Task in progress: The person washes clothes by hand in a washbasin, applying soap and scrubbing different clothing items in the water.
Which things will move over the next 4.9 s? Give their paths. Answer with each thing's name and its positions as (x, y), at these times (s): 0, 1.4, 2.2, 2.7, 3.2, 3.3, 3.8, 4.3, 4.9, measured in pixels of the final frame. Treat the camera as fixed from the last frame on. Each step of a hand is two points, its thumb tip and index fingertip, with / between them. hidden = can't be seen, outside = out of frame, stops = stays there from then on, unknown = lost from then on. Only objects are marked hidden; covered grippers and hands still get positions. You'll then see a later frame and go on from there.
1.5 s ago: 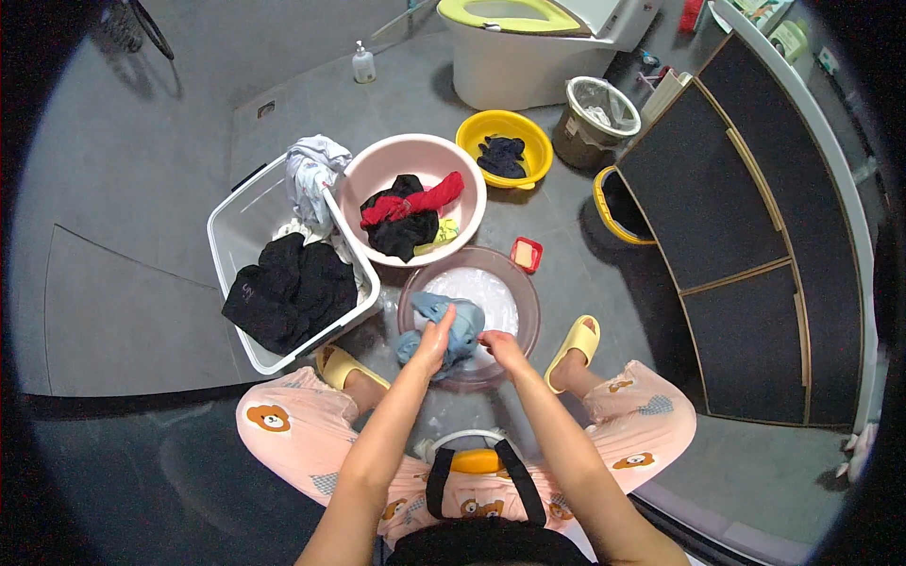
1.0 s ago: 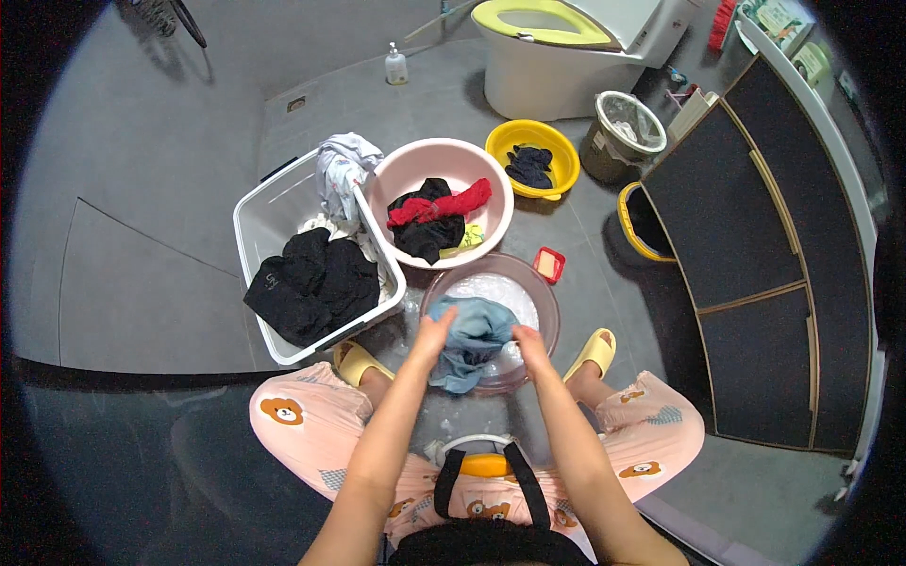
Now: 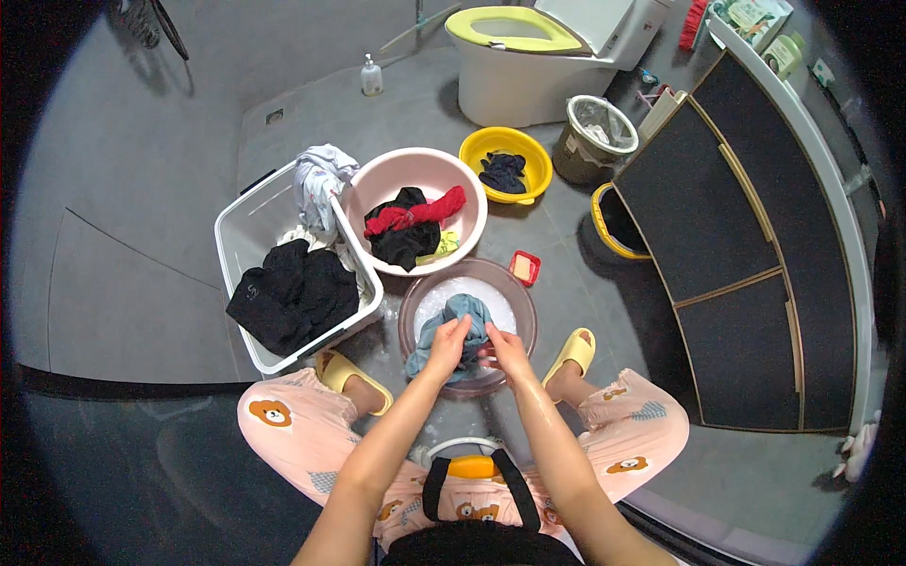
white garment: (303, 238) (303, 238) (303, 238) (303, 238) (318, 244) (305, 255) (306, 257) (544, 302) (509, 291)
black garment with small logo: (292, 296) (292, 296) (299, 285) (315, 300) (328, 306) stops
left hand: (463, 314)/(466, 328) (463, 309)/(473, 317) (307, 282)/(282, 255) (364, 316)/(364, 313) (350, 276)/(339, 258) (344, 288)/(337, 276) (309, 258)/(311, 253) (520, 295)/(524, 291) (483, 318)/(484, 305)
right hand: (495, 327)/(491, 339) (499, 336)/(497, 328) (384, 294)/(384, 275) (393, 299)/(382, 288) (389, 304)/(377, 292) (386, 303)/(375, 291) (384, 288)/(396, 260) (572, 316)/(566, 298) (481, 332)/(487, 310)

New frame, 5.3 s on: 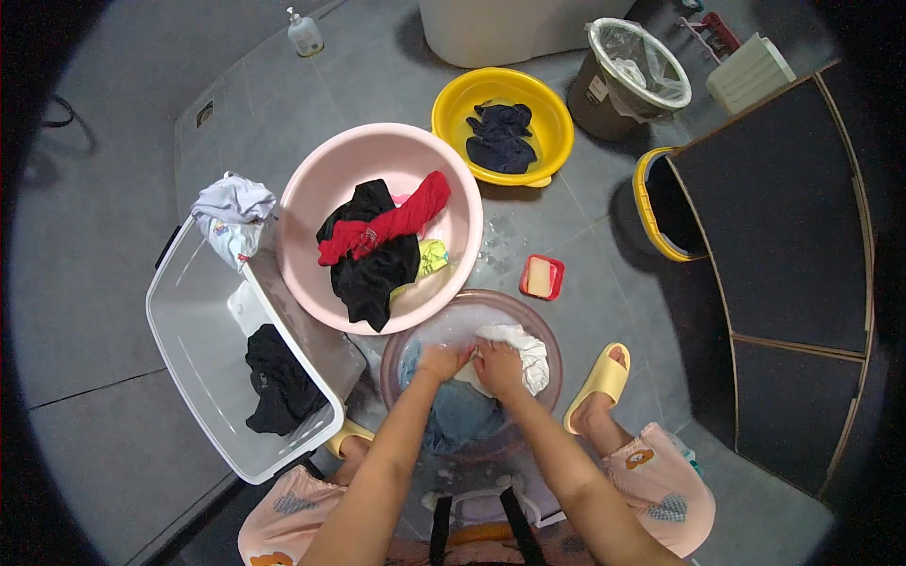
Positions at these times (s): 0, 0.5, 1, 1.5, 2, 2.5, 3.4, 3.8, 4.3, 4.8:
light blue garment: (459, 413) (459, 413) (459, 413) (434, 380) (462, 400) (453, 404) (475, 468) (449, 523) (469, 491) (469, 446)
white garment: (510, 357) (498, 346) (494, 353) (495, 366) (482, 339) (491, 393) stops
left hand: (474, 350)/(461, 349) (484, 361)/(482, 338) (480, 364)/(471, 346) (469, 394)/(452, 365) (465, 383)/(452, 358) (457, 410)/(442, 411) (448, 430)/(440, 409) (407, 418)/(428, 405) (411, 397)/(400, 383) (474, 444)/(480, 437)
right hand: (479, 364)/(481, 343) (488, 361)/(491, 340) (497, 365)/(506, 344) (491, 367)/(508, 340) (491, 355)/(495, 341) (495, 381)/(496, 375) (515, 386)/(524, 367) (519, 403)/(516, 381) (545, 403)/(535, 395) (487, 430)/(483, 410)

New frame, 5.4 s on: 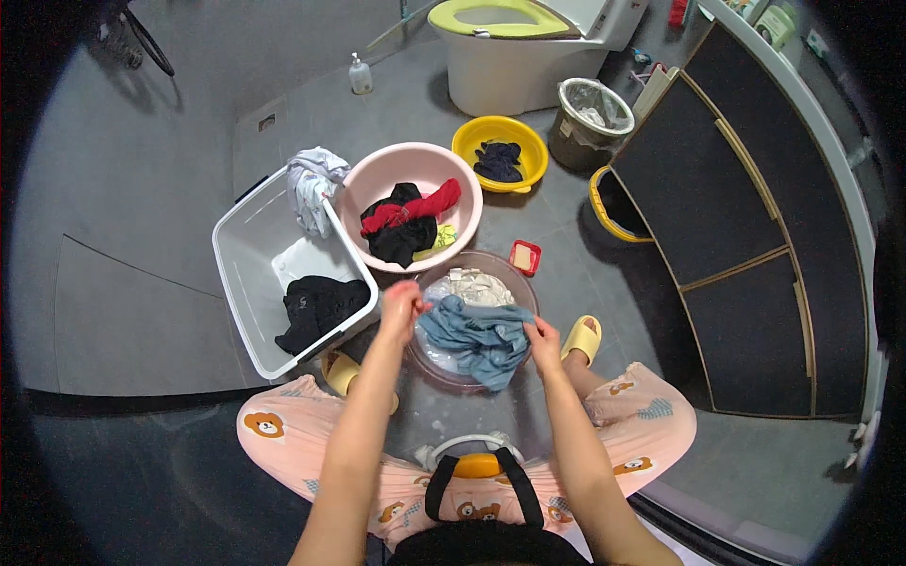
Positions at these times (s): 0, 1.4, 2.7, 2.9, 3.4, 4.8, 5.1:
light blue garment: (476, 337) (489, 334) (469, 321) (474, 318) (477, 319) (466, 321) (455, 315)
pale yellow soap bar: (522, 258) (522, 258) (522, 258) (522, 258) (522, 258) (446, 336) (445, 330)
left hand: (414, 295)/(413, 292) (469, 327)/(468, 314) (441, 374)/(431, 365) (458, 350)/(450, 347) (467, 309)/(468, 307) (462, 332)/(460, 331) (461, 314)/(459, 318)
right hand: (517, 324)/(515, 317) (538, 315)/(528, 311) (520, 333)/(524, 321) (523, 329)/(534, 331) (518, 269)/(524, 267) (520, 313)/(532, 310) (490, 314)/(495, 306)

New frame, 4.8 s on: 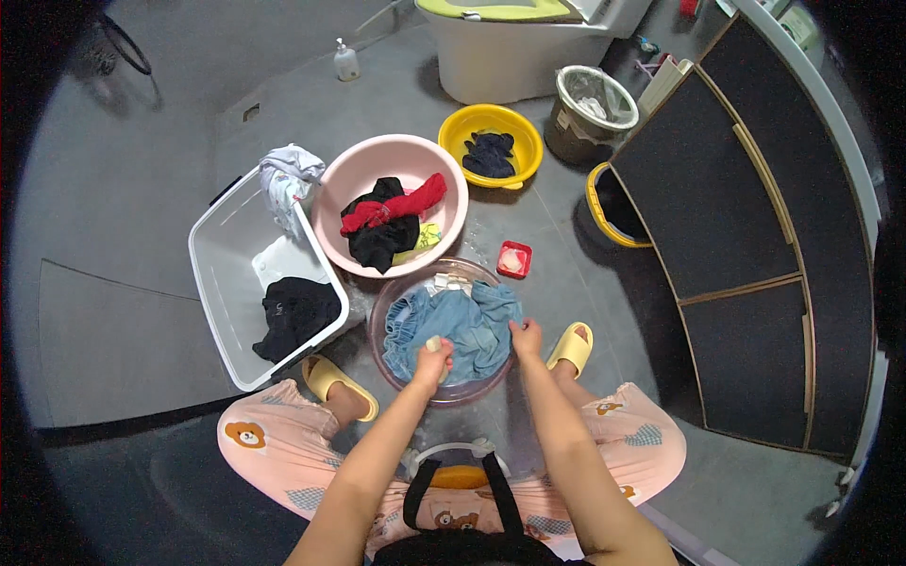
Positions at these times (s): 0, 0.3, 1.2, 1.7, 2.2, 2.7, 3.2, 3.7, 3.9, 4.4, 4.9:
light blue garment: (456, 328) (440, 328) (419, 343) (441, 339) (452, 346) (458, 340) (435, 339) (444, 350) (456, 339) (473, 349) (449, 359)
pale yellow soap bar: (433, 344) (431, 339) (451, 332) (463, 327) (484, 328) (501, 319) (488, 327) (474, 335) (498, 314) (534, 330) (500, 351)
left hand: (448, 343)/(446, 343) (445, 328)/(445, 331) (431, 341)/(438, 345) (469, 337)/(463, 319) (435, 324)/(439, 303) (426, 316)/(432, 307) (452, 336)/(450, 346) (408, 304)/(414, 305) (429, 353)/(438, 356) (413, 322)/(432, 321) (407, 333)/(426, 327)
right hand: (512, 321)/(525, 318) (478, 328)/(483, 320) (439, 383)/(435, 374) (490, 329)/(456, 328) (496, 322)/(462, 324) (508, 319)/(474, 321) (469, 325)/(446, 327) (489, 330)/(465, 324) (517, 315)/(490, 305) (555, 328)/(528, 319) (523, 343)/(490, 339)

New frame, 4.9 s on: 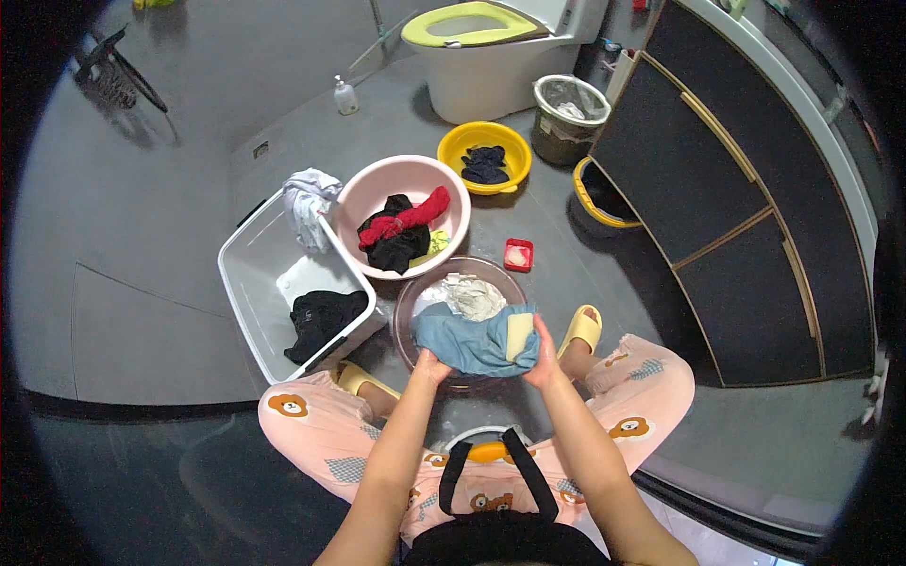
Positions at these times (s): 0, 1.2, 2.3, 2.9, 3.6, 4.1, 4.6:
light blue garment: (474, 341) (457, 329) (458, 329) (462, 331) (476, 333) (456, 335) (452, 336)
left hand: (434, 324)/(450, 318) (473, 327)/(474, 327) (468, 329)/(472, 335) (479, 341)/(478, 332) (442, 342)/(457, 330) (474, 331)/(479, 332) (469, 343)/(467, 337)
right hand: (539, 315)/(509, 316) (481, 329)/(465, 332) (479, 326)/(461, 331) (492, 324)/(473, 327) (530, 303)/(510, 300) (488, 334)/(474, 333) (477, 333)/(466, 336)

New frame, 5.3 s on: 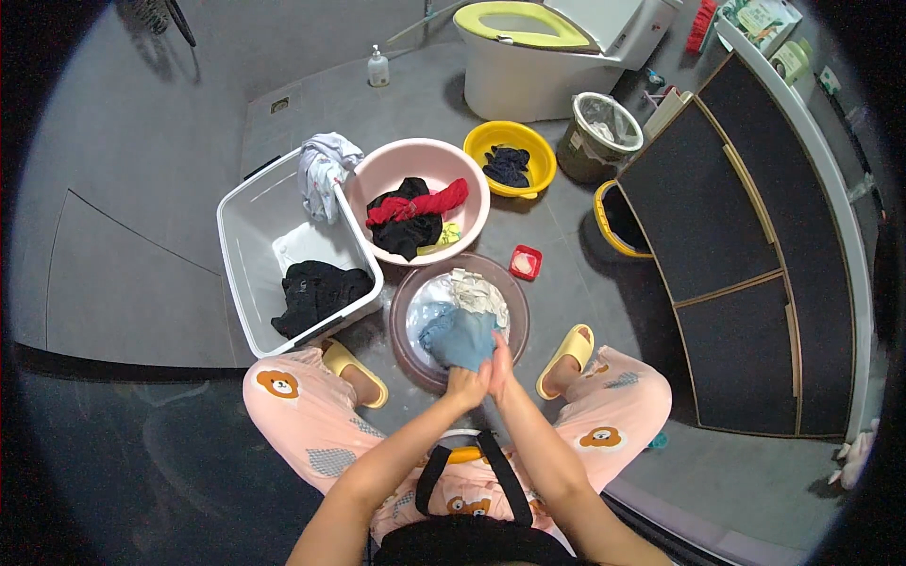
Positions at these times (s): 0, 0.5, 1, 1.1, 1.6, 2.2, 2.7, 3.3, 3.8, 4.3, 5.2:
light blue garment: (460, 338) (451, 331) (457, 340) (460, 342) (460, 336) (476, 324) (464, 335) (443, 321) (467, 303) (458, 331) (462, 335)
pale yellow soap bar: hidden (472, 337) hidden hidden hidden (523, 320) (497, 339) (483, 313) hidden hidden hidden
left hand: (486, 363)/(485, 359) (461, 331)/(463, 330) (463, 331)/(466, 326) (448, 323)/(458, 329) (472, 343)/(474, 336) (478, 337)/(473, 328) (448, 314)/(454, 317) (420, 303)/(422, 304) (442, 295)/(444, 287) (456, 261)/(458, 273) (475, 296)/(465, 310)
right hand: (493, 329)/(474, 329) (477, 339)/(472, 341) (477, 339)/(459, 341) (478, 339)/(460, 342) (491, 326)/(492, 321) (525, 315)/(514, 305) (496, 332)/(499, 326) (498, 323)/(497, 321) (498, 291)/(489, 293) (473, 282)/(457, 289) (472, 291)/(458, 296)

